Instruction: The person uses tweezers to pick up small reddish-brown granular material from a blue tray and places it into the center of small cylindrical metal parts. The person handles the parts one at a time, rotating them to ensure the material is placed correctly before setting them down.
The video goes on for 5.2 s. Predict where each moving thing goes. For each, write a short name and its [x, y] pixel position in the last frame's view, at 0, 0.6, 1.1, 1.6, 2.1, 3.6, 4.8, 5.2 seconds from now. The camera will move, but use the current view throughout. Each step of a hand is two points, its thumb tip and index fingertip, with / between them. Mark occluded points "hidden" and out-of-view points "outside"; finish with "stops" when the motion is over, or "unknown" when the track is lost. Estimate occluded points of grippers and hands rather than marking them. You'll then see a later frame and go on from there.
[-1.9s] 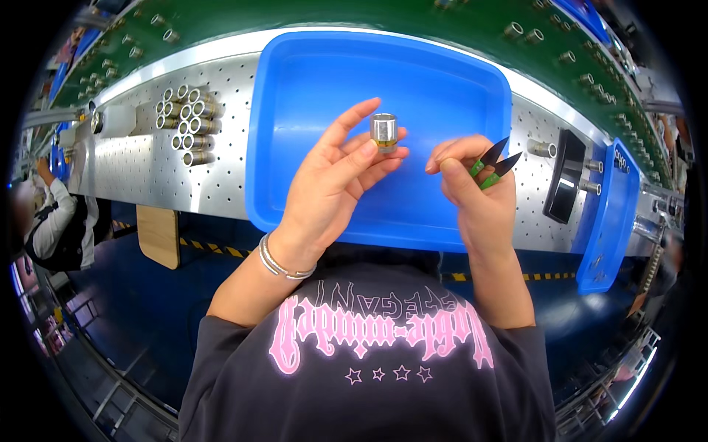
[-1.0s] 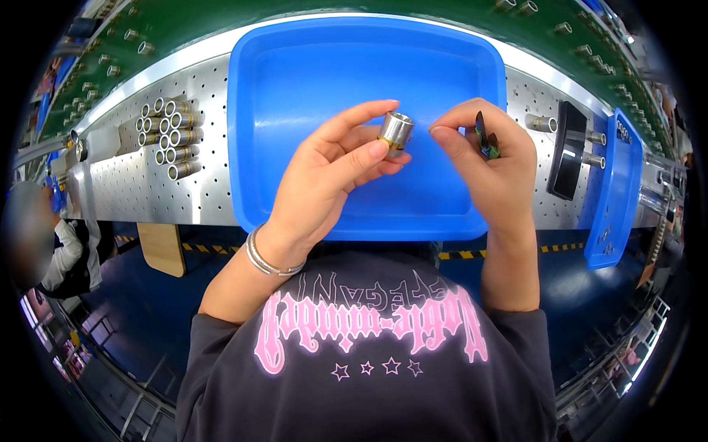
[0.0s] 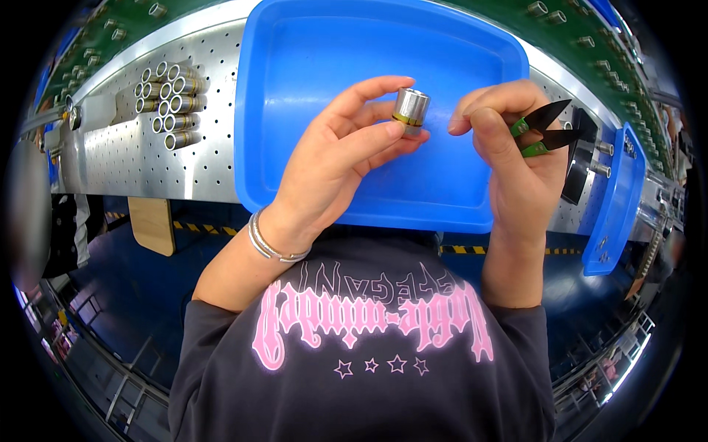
green-handled black snips: [539, 130] [533, 132] [465, 111] [450, 124] [450, 125] [453, 125] [442, 122] [444, 124]
metal cylinder with yellow band: [410, 109] [415, 114] [398, 97] [397, 95] [395, 95] [396, 104] [384, 95] [385, 97]
left hand: [397, 120]/[405, 81] [408, 134]/[410, 88] [390, 111]/[394, 75] [398, 114]/[387, 66] [396, 117]/[387, 68] [397, 127]/[402, 79] [388, 113]/[383, 63] [392, 117]/[384, 66]
right hand: [472, 118]/[476, 115] [465, 118]/[466, 118] [435, 118]/[445, 86] [431, 126]/[436, 109] [429, 122]/[433, 111] [434, 121]/[434, 104] [424, 122]/[427, 105] [427, 120]/[427, 109]

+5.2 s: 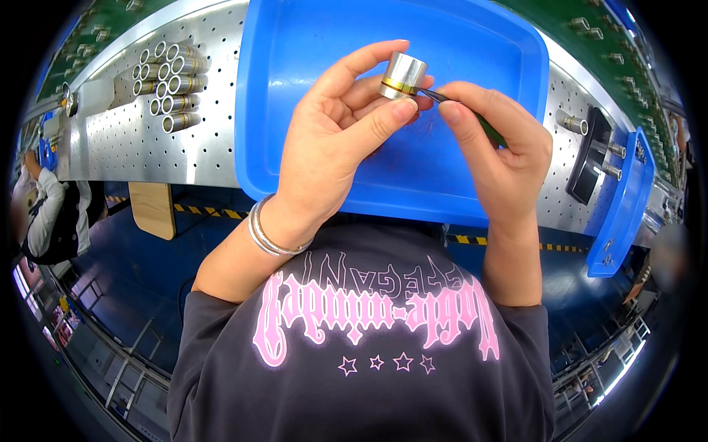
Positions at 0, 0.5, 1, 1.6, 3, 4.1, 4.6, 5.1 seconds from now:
green-handled black snips: [464, 112] [476, 35] outside [400, 53] [458, 85] [500, 78] [493, 101] [486, 88]
metal cylinder with yellow band: [403, 76] [409, 15] outside outside outside hidden hidden hidden
metal cylinder with yellow band: [179, 123] [179, 123] [175, 122] [343, 74] [387, 99] [388, 59] [385, 52] [429, 105]
metal cylinder with yellow band: [178, 104] [178, 104] [179, 103] [225, 72] stops
left hand: [408, 100]/[399, 45] [369, 90]/[342, 18] [188, 124]/[176, 110] [338, 79]/[333, 35] [389, 116]/[395, 59] [371, 63]/[386, 33] [373, 63]/[381, 26] [415, 120]/[420, 46]
right hand: [445, 106]/[446, 94] [436, 25]/[434, 17] outside [362, 66]/[353, 54] [414, 92]/[407, 87] [454, 74]/[442, 73] [441, 97]/[440, 94] [449, 92]/[451, 71]

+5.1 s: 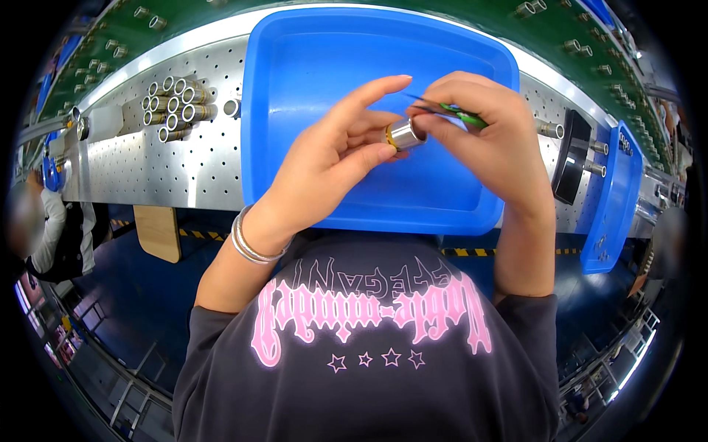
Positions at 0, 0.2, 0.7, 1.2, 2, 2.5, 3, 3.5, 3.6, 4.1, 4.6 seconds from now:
green-handled black snips: [454, 113] [477, 106] [464, 111] [451, 86] [428, 113] [423, 108] [447, 106] [450, 111] [451, 115] [471, 95] [428, 115]
metal cylinder with yellow band: [405, 134] [389, 109] [386, 105] [380, 97] [372, 90] [370, 93] [381, 99] [379, 96] [381, 100] [381, 93] [371, 91]
left hand: [395, 148]/[396, 82] [382, 129]/[382, 79] [381, 119]/[381, 79] [377, 113]/[374, 72] [369, 107]/[364, 65] [367, 103]/[366, 68] [362, 98]/[375, 71] [381, 117]/[380, 75] [379, 117]/[385, 75] [378, 113]/[380, 75] [380, 114]/[368, 66]
right hand: [422, 120]/[423, 102] [440, 105]/[448, 96] [422, 110]/[428, 105] [421, 94]/[421, 72] [411, 116]/[413, 100] [395, 118]/[398, 99] [410, 105]/[416, 90] [417, 104]/[424, 91] [417, 108]/[426, 94] [437, 97]/[448, 66] [412, 117]/[413, 104]

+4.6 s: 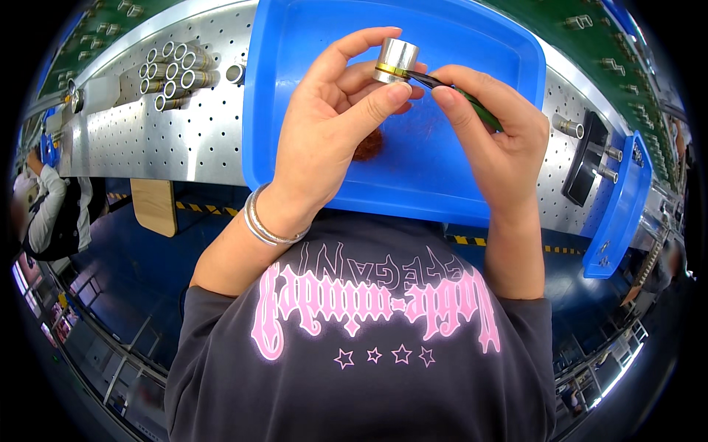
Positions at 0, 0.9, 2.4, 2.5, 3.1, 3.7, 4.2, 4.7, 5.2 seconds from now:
green-handled black snips: [456, 94] outside [445, 89] [438, 89] [478, 82] [490, 81] [487, 91] [493, 112] [503, 85]
metal cylinder with yellow band: [395, 62] outside hidden hidden hidden hidden hidden hidden hidden
metal cylinder with yellow band: [236, 74] [236, 74] [394, 120] [393, 126] [410, 85] [400, 81] [393, 66] [396, 64] [425, 94]
left hand: [404, 87]/[392, 35] [289, 85]/[270, 20] [389, 75]/[396, 43] [389, 79]/[399, 50] [410, 111]/[402, 47] [393, 93]/[398, 51] [377, 71]/[388, 39] [388, 75]/[388, 32] [412, 114]/[416, 51]
right hand: [438, 94]/[440, 80] outside [409, 85]/[401, 82] [406, 95]/[398, 93] [430, 80]/[435, 64] [441, 78]/[439, 80] [441, 82]/[443, 90] [448, 106]/[449, 101] [463, 85]/[470, 78]

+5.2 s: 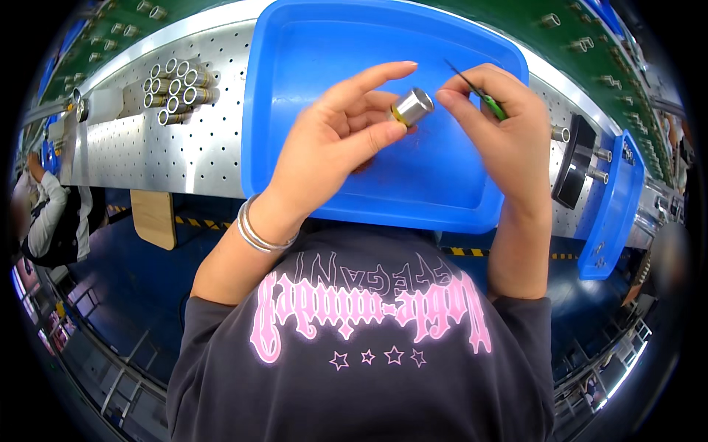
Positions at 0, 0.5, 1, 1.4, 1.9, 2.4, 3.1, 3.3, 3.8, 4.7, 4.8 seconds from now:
green-handled black snips: [482, 96] [482, 107] [487, 107] [501, 96] [453, 90] [446, 110] [436, 108] [442, 110] [467, 108] [515, 90] [522, 94]
metal cylinder with yellow band: [410, 108] [407, 90] [413, 93] [415, 100] [392, 77] [391, 82] [393, 85] [392, 86] [395, 85] [415, 105] [418, 108]
left hand: [398, 128]/[401, 68] [395, 103]/[402, 66] [408, 112]/[414, 68] [409, 119]/[413, 77] [384, 89]/[387, 56] [387, 99]/[385, 56] [391, 101]/[389, 64] [392, 101]/[390, 65] [383, 90]/[392, 62] [409, 121]/[423, 80] [410, 123]/[423, 81]
right hand: [445, 99]/[451, 91] [446, 102]/[451, 92] [440, 96]/[454, 95] [446, 85]/[456, 84] [431, 95]/[438, 72] [429, 110]/[435, 97] [409, 113]/[418, 100] [420, 112]/[427, 99] [433, 102]/[442, 93] [483, 71]/[489, 67] [489, 75]/[493, 73]

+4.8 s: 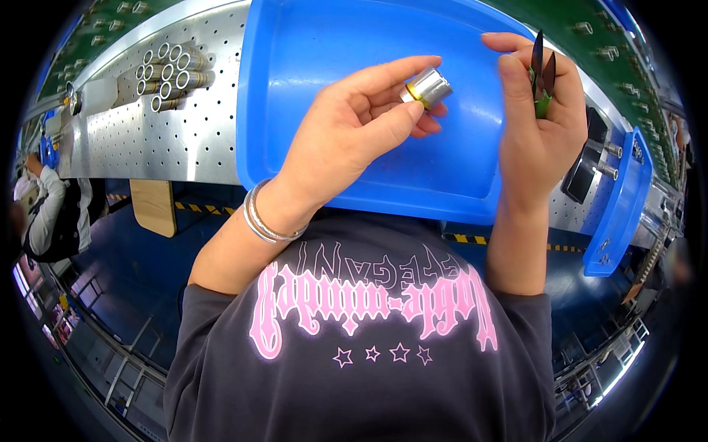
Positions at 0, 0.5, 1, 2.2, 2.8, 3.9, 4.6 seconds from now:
green-handled black snips: [541, 80] [594, 102] [616, 108] [463, 110] [462, 103] [463, 122] [465, 125]
metal cylinder with yellow band: [427, 90] [437, 114] [430, 104] [406, 75] [409, 77] stops
left hand: [418, 104]/[433, 61] [427, 128]/[449, 92] [421, 117]/[440, 79] [408, 102]/[400, 49] [408, 103]/[403, 53] [409, 109]/[405, 58] [412, 114]/[405, 54]
right hand: [505, 56]/[510, 55] [559, 68]/[555, 63] [600, 77]/[589, 61] [442, 106]/[446, 95] [452, 107]/[451, 99] [446, 121]/[449, 113] [448, 123]/[453, 115]

